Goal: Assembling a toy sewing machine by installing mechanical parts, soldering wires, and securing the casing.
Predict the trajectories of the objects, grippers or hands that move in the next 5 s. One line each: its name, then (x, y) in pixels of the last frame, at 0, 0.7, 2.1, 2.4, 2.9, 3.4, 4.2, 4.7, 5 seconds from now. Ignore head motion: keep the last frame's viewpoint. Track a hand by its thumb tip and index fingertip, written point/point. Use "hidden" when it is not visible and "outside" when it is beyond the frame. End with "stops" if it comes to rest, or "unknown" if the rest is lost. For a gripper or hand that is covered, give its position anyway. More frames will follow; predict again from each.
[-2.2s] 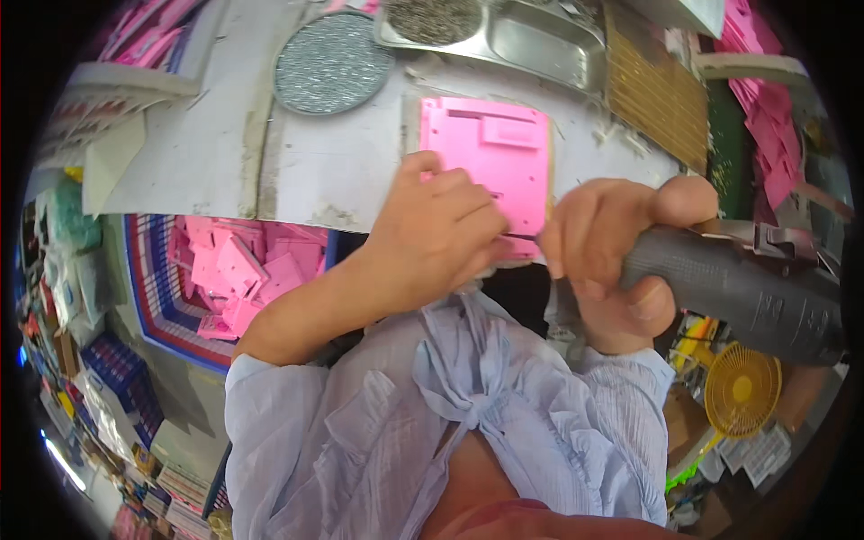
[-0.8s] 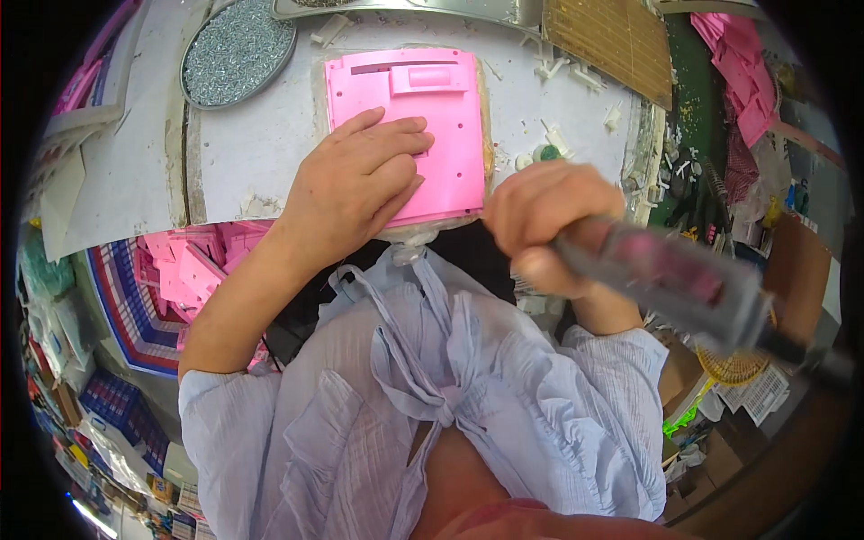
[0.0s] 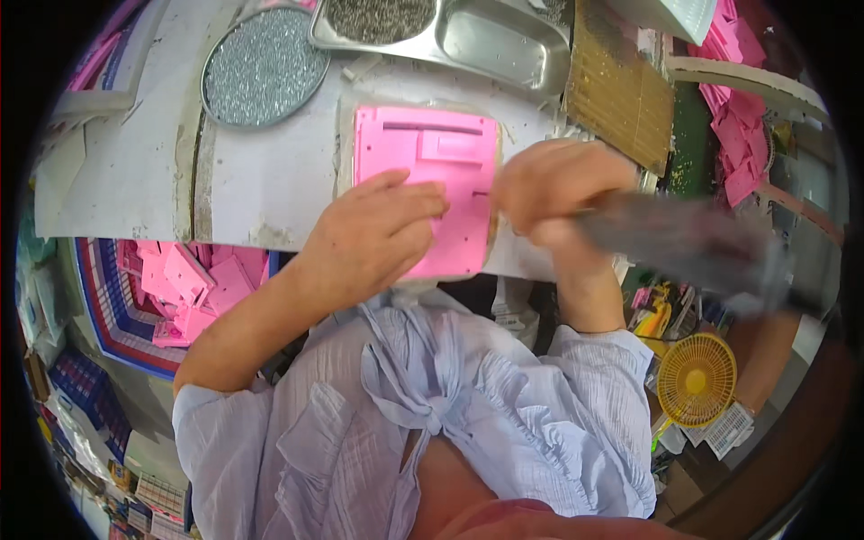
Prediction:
gray electric screwdriver: (682, 243) (736, 280) (553, 87) (575, 224) (570, 436) (533, 307) (514, 438) (481, 423) (618, 380)
closed pink toy casing: (425, 189) (429, 188) (407, 199) (407, 199) (407, 199) (407, 199) (407, 199) (415, 190) (420, 202)
left hand: (420, 241)/(415, 234) (424, 223)/(425, 209) (331, 137)/(323, 129) (365, 194)/(359, 181) (369, 225)/(361, 219) (304, 216)/(294, 221) (371, 271)/(365, 259) (358, 266)/(387, 227) (351, 253)/(393, 223)
right hand: (549, 235)/(576, 223) (655, 349)/(653, 250) (338, 140)/(370, 109) (473, 271)/(405, 126) (515, 413)/(435, 315) (347, 294)/(368, 239) (419, 435)/(406, 341) (335, 359)/(353, 339) (471, 373)/(475, 315)

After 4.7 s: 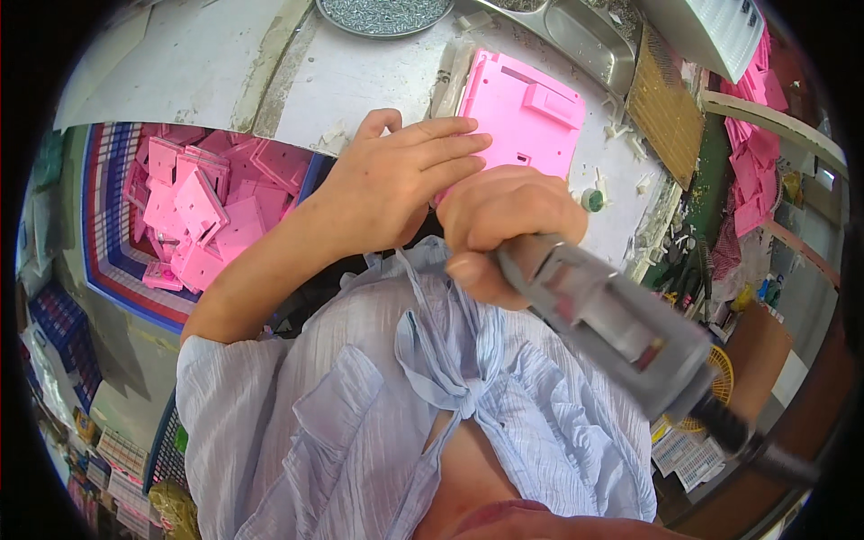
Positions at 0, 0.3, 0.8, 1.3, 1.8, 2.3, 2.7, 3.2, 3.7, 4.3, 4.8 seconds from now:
gray electric screwdriver: (607, 321) (725, 275) (688, 331) (751, 276) (734, 200) (738, 276) (786, 283) (787, 145) (784, 164) (737, 101) (737, 101)
closed pink toy casing: (516, 132) (520, 142) (519, 141) (533, 152) (530, 151) (518, 149) (509, 118) (199, 247) hidden hidden hidden
left hand: (436, 196)/(479, 161) (436, 178)/(488, 157) (503, 191)/(538, 178) (532, 134)/(557, 103) (533, 137)/(559, 103) (551, 119)/(557, 89) (470, 80)/(464, 36) (186, 251)/(174, 269) unknown
right hand: (444, 253)/(478, 228) (600, 270)/(609, 215) (601, 284)/(614, 261) (679, 251)/(687, 204) (657, 148)/(663, 123) (648, 213)/(654, 199) (735, 238)/(747, 186) (718, 104)/(723, 78) (721, 135)/(747, 109) (704, 180)/(750, 164) (617, 133)/(603, 118)

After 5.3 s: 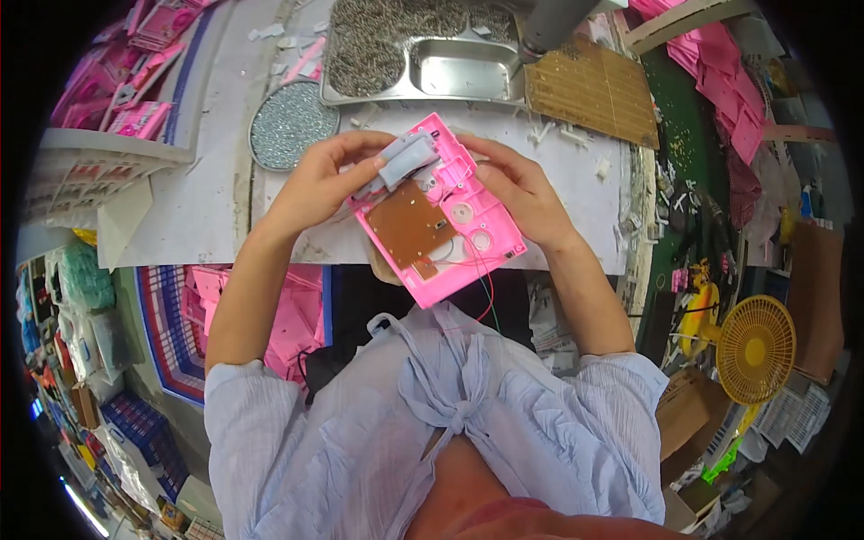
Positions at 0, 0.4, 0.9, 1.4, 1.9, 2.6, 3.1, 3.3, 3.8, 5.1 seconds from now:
open pink casing with circuit board: (436, 209) (420, 202) (419, 203) (421, 202) (414, 201) (417, 201) (416, 202) (418, 203) (423, 206) (427, 201)
left hand: (381, 162)/(394, 144) (402, 140)/(414, 124) (420, 206)/(429, 185) (417, 209)/(430, 186) (407, 215)/(418, 201) (408, 212)/(420, 199) (407, 209)/(418, 195) (406, 211)/(417, 194) (424, 216)/(437, 191) (390, 294)/(394, 266)
right hand: (474, 171)/(450, 152) (475, 196)/(471, 177) (464, 193)/(453, 181) (463, 191)/(456, 180) (449, 189)/(447, 182) (450, 190)/(455, 185) (453, 197)/(457, 192) (472, 200)/(457, 187) (485, 291)/(467, 274) (403, 290)/(401, 271)

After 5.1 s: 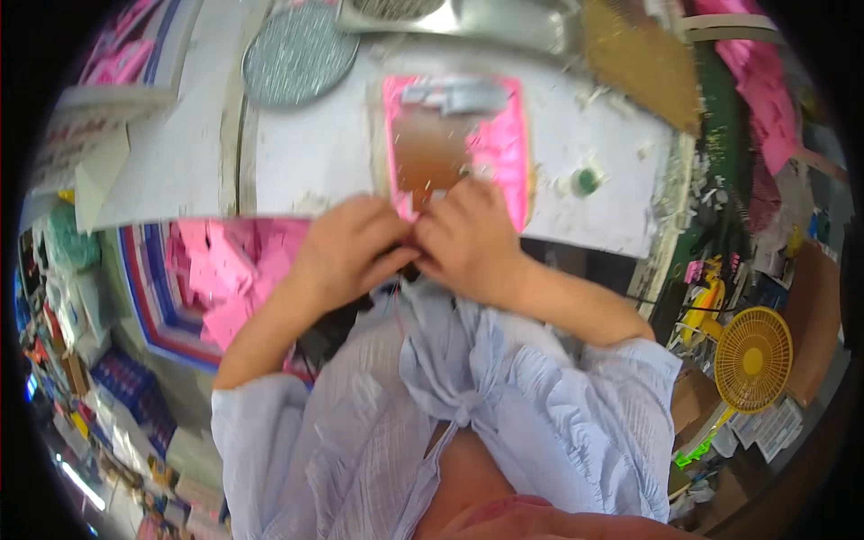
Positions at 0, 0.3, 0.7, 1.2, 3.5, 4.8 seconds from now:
open pink casing with circuit board: (455, 151) (449, 161) (450, 175) (453, 166) (456, 149) (456, 149)
white plastic part with stem: hidden hidden hidden hidden (609, 164) (514, 200)
left hand: (404, 256)/(412, 225) (409, 254)/(412, 239) (398, 254)/(405, 239) (396, 246)/(402, 229) outside (461, 179)/(460, 173)
right hand: (418, 251)/(419, 230) (603, 113)/(598, 96) unknown

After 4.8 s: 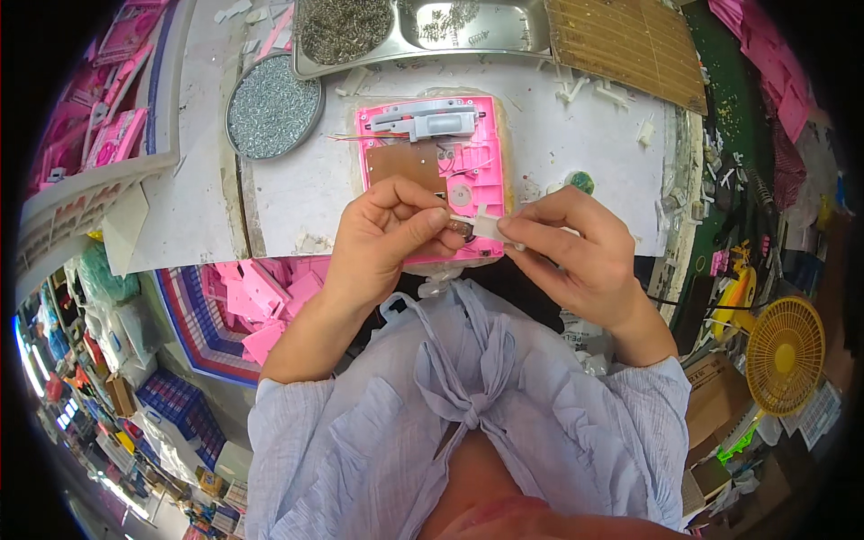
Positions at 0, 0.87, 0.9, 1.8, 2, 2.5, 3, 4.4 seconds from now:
white plastic part with stem: (489, 227) (552, 211) (548, 209) (471, 197) hidden hidden hidden (473, 196)
small gray motor: hidden hidden hidden hidden hidden (707, 140) (561, 190) (625, 186)
left hand: (433, 211)/(433, 205) (471, 171)/(466, 158) (460, 175)/(457, 163) (444, 223)/(452, 204) (435, 227)/(452, 208) (433, 222)/(445, 212) (541, 213)/(542, 159) outside
right hand: (516, 250)/(510, 223) (556, 230)/(563, 199) (551, 226)/(556, 196) (496, 213)/(485, 202) (484, 224)/(482, 208) (700, 142)/(706, 142) (574, 203)/(587, 177) (625, 204)/(630, 174)

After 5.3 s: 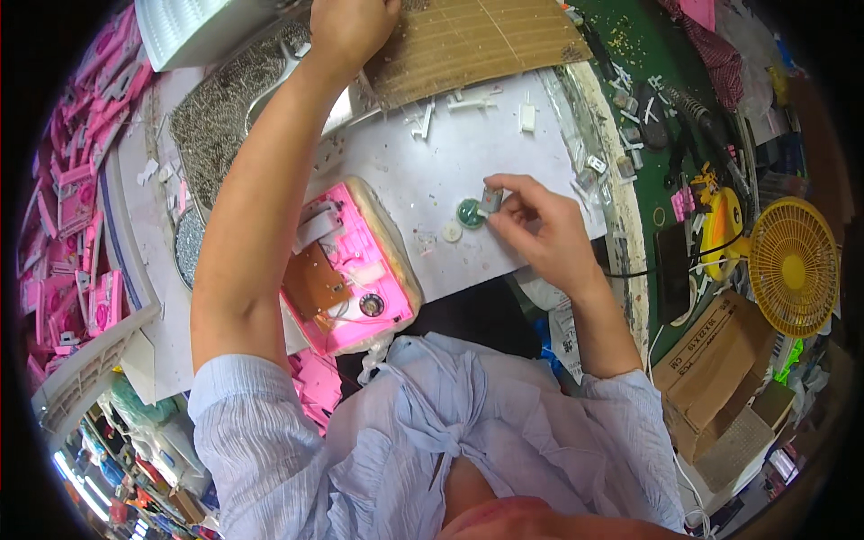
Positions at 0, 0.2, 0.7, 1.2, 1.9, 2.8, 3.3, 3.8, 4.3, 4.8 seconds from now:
small gray motor: (491, 200) (481, 202) (495, 197) (497, 197) (486, 205) (381, 299) (380, 305) (376, 319) (374, 300) (361, 230)
left hand: outside (406, 1)/(399, 1) (402, 3)/(391, 6) outside (434, 176)/(434, 166) (383, 323)/(354, 296) (371, 321)/(359, 315) (364, 327)/(350, 317) (338, 305)/(321, 297) (311, 283)/(302, 282)
right hand: (496, 219)/(491, 184) (486, 222)/(480, 187) (500, 218)/(493, 181) (503, 219)/(492, 183) (490, 215)/(476, 187) (393, 317)/(369, 277) (388, 326)/(372, 279) (394, 327)/(371, 320) (395, 307)/(374, 294) (369, 242)/(366, 219)

